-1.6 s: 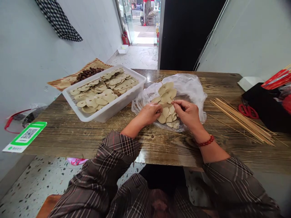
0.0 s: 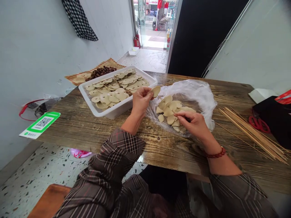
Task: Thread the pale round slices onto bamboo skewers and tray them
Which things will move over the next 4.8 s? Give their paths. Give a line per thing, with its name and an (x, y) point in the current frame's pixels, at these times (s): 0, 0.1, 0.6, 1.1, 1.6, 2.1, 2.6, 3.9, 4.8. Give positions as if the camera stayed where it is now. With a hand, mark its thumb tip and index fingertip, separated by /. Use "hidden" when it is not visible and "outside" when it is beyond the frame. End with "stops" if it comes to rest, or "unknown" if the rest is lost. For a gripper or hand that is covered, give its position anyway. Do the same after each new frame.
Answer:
pale round slice: (156, 91) (156, 91) (157, 94) (157, 94) (159, 94) (164, 95) (162, 95) (160, 95) (162, 98)
left hand: (154, 93)/(152, 92) (155, 94)/(154, 92) (157, 94)/(153, 93) (157, 94)/(153, 95) (159, 96)/(155, 95) (162, 95)/(161, 94) (164, 98)/(163, 98) (166, 98)/(165, 97) (169, 101)/(166, 99)

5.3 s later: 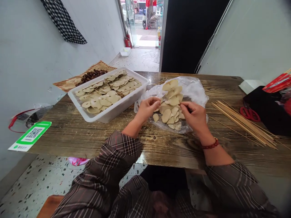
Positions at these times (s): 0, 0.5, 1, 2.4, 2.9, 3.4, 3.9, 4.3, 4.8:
bamboo skewer loaded with pale slices: (174, 96) (176, 94) (175, 96) (163, 107) stops
pale round slice: (170, 85) (172, 84) (171, 86) (155, 100) stops
pale round slice: hidden (163, 111) (162, 109) (146, 92) (147, 93) (147, 92) (149, 93) (150, 93) (153, 93)
left hand: (162, 103)/(161, 102) (165, 121)/(166, 116) (164, 110)/(162, 110) (147, 93)/(144, 93) (147, 93)/(143, 93) (148, 93)/(144, 93) (149, 94)/(146, 95) (149, 94)/(145, 94) (153, 95)/(149, 97)
right hand: (181, 106)/(177, 106) (182, 105)/(178, 105) (181, 105)/(177, 106) (173, 115)/(169, 116) stops

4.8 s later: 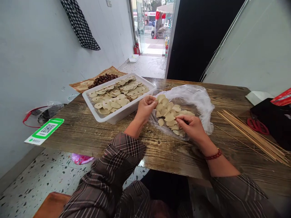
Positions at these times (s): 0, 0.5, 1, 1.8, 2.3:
bamboo skewer loaded with pale slices: (169, 112) (166, 111) (166, 111) (169, 106) (161, 103)
pale round slice: (160, 99) (157, 97) (158, 98) (162, 95) (155, 91)
left hand: (160, 101)/(156, 102) (161, 100)/(160, 98) (161, 100)/(161, 100) (165, 104)/(165, 103) (160, 101)/(160, 98)
right hand: (177, 120)/(174, 121) (175, 120)/(172, 121) (175, 121)/(171, 121) (177, 116)/(174, 116) (166, 117)/(164, 118)

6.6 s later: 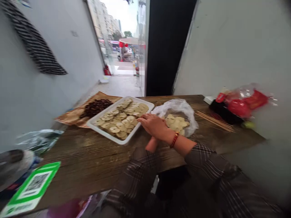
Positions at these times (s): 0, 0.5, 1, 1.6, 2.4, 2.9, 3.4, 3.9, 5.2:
thin bamboo skewer: hidden hidden hidden (215, 119) (186, 108) (191, 112) (188, 113) (185, 116) (181, 124)
pale round slice: hidden hidden hidden hidden (169, 119) (169, 114) (172, 117) (169, 115) (167, 113)
right hand: (143, 123)/(139, 121) (203, 121)/(202, 116) (205, 125)/(204, 126) (215, 120)/(210, 119) (185, 107)/(183, 109) (190, 109)/(187, 110) (187, 112)/(185, 113) (184, 115)/(181, 116) (178, 123)/(173, 122)

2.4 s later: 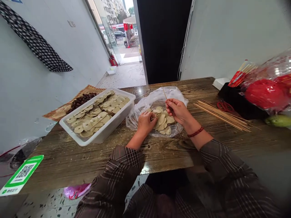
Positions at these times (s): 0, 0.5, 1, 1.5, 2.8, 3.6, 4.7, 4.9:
thin bamboo skewer: (168, 103) (173, 108) (169, 110) (166, 114) (164, 123) (161, 122) (166, 123) (167, 123)
pale round slice: (154, 115) (149, 110) (154, 113) (149, 112) (145, 109) (145, 112) (153, 113) (155, 113)
left hand: (156, 118)/(155, 119) (148, 110)/(148, 112) (151, 115)/(152, 115) (149, 111)/(147, 113) (147, 110)/(144, 110) (146, 110)/(143, 110) (154, 113)/(150, 114) (155, 112)/(153, 112)
right hand: (165, 102)/(166, 103) (170, 104)/(170, 105) (166, 108)/(166, 110) (163, 113)/(161, 114) (159, 121)/(154, 120) (159, 121)/(154, 120) (159, 119)/(156, 120) (160, 117)/(158, 119)

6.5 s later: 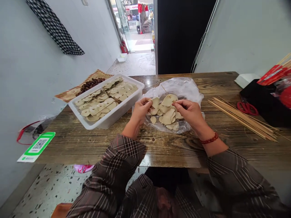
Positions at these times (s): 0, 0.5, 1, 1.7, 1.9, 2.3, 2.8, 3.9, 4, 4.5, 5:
thin bamboo skewer: (176, 105) (169, 115) (170, 115) (169, 115) (169, 114) (168, 114) (170, 113) (180, 103) (183, 101) (181, 102) (169, 114)
pale round slice: (170, 100) (161, 110) (161, 110) (161, 110) (160, 110) (160, 110) (162, 108) (175, 97) (177, 95) (174, 96) (162, 112)
pale round slice: (155, 103) (145, 97) (147, 97) (149, 98) (149, 99) (151, 100) (156, 100) (172, 88) (175, 86) (172, 88) (157, 105)
pale round slice: hidden hidden hidden hidden hidden hidden hidden hidden (165, 110) (162, 108) (144, 97)
left hand: (155, 102)/(153, 103) (147, 97)/(143, 97) (150, 97)/(146, 97) (151, 99)/(147, 99) (151, 99)/(148, 99) (152, 99)/(147, 100) (158, 101)/(157, 100) (166, 110)/(165, 108) (166, 117)/(166, 115) (163, 110)/(161, 108) (145, 98)/(141, 97)
right hand: (174, 104)/(172, 107) (167, 115)/(164, 117) (167, 114)/(165, 116) (167, 114)/(164, 115) (167, 114)/(164, 115) (166, 114)/(163, 116) (167, 111)/(164, 114) (179, 102)/(175, 102) (181, 100)/(178, 101) (179, 101)/(176, 102) (169, 114)/(166, 116)

